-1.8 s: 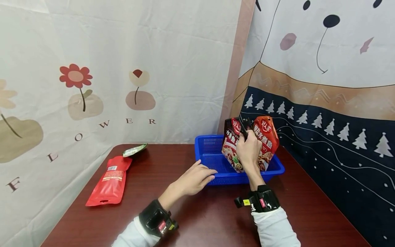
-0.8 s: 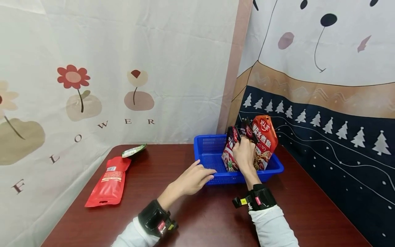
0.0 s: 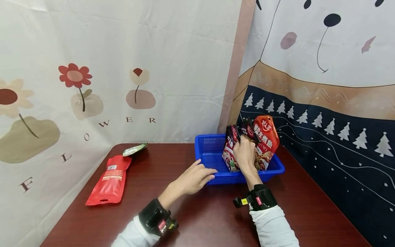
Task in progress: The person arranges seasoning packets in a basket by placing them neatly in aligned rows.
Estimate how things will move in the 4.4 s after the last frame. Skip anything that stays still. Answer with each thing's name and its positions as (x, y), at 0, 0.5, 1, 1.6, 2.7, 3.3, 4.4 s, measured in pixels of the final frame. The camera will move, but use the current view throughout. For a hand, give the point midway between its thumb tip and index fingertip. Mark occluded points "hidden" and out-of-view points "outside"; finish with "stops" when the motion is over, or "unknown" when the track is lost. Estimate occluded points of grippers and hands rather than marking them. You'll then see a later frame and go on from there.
right hand: (240, 143) (239, 143) (239, 133) (237, 141) (239, 154) (236, 151) (232, 128)

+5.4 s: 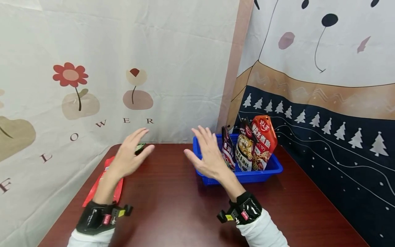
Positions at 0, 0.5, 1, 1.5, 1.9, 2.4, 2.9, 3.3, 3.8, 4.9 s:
plain red spice pouch: (115, 187) (115, 187) (115, 187) (110, 179) (118, 179) (131, 178) (150, 172) (164, 156) (186, 141) (197, 136)
left hand: (151, 139) (114, 142) (105, 156) (108, 170) (115, 176) (126, 171) (147, 165) (158, 146) (177, 132) (183, 133)
right hand: (189, 140) (145, 166) (131, 177) (124, 180) (128, 179) (138, 180) (157, 174) (170, 158) (192, 145) (207, 140)

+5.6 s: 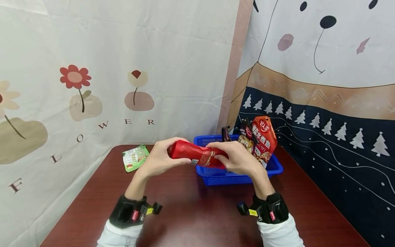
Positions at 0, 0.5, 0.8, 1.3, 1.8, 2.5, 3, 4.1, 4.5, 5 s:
plain red spice pouch: (199, 155) (198, 153) (197, 148) (197, 128) (205, 128) (212, 137) (212, 151) (212, 144) (205, 132) (207, 132)
left hand: (191, 153) (188, 152) (180, 146) (177, 135) (186, 137) (187, 139) (202, 162) (204, 156) (198, 145) (193, 144)
right hand: (211, 153) (211, 153) (219, 136) (227, 125) (227, 123) (228, 127) (223, 138) (226, 131) (226, 125) (216, 129)

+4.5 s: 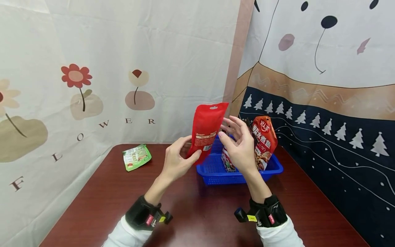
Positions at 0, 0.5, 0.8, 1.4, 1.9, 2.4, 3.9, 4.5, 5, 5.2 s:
plain red spice pouch: (206, 132) (207, 133) (208, 134) (207, 136) (218, 129) (238, 121) (213, 130) (211, 140) stops
left hand: (199, 144) (194, 144) (195, 146) (197, 147) (203, 149) (215, 163) (217, 177) stops
right hand: (227, 125) (217, 129) (219, 129) (222, 130) (233, 126) (252, 119) (216, 125) (213, 131) stops

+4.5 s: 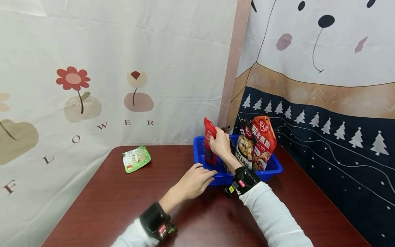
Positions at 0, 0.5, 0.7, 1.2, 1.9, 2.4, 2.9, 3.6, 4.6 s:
left hand: (217, 178) (217, 178) (217, 179) (217, 178) (217, 176) (182, 153) (140, 140) (127, 146) (131, 156)
right hand: (212, 132) (212, 133) (213, 134) (214, 127) (207, 124) (196, 131) (170, 142) (153, 152) (150, 155)

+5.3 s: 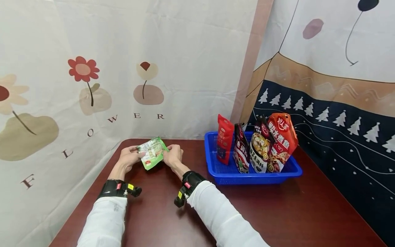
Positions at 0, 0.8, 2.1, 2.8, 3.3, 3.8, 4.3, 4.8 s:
green seasoning packet: (152, 152) (163, 140) (210, 139) (222, 163) (219, 178) (219, 177) (211, 150) (212, 154)
left hand: (141, 150) (153, 139) (194, 137) (206, 149) (214, 167) (212, 165) (199, 144) (199, 145)
right hand: (164, 152) (176, 137) (229, 132) (228, 146) (219, 160) (216, 155) (227, 135) (230, 141)

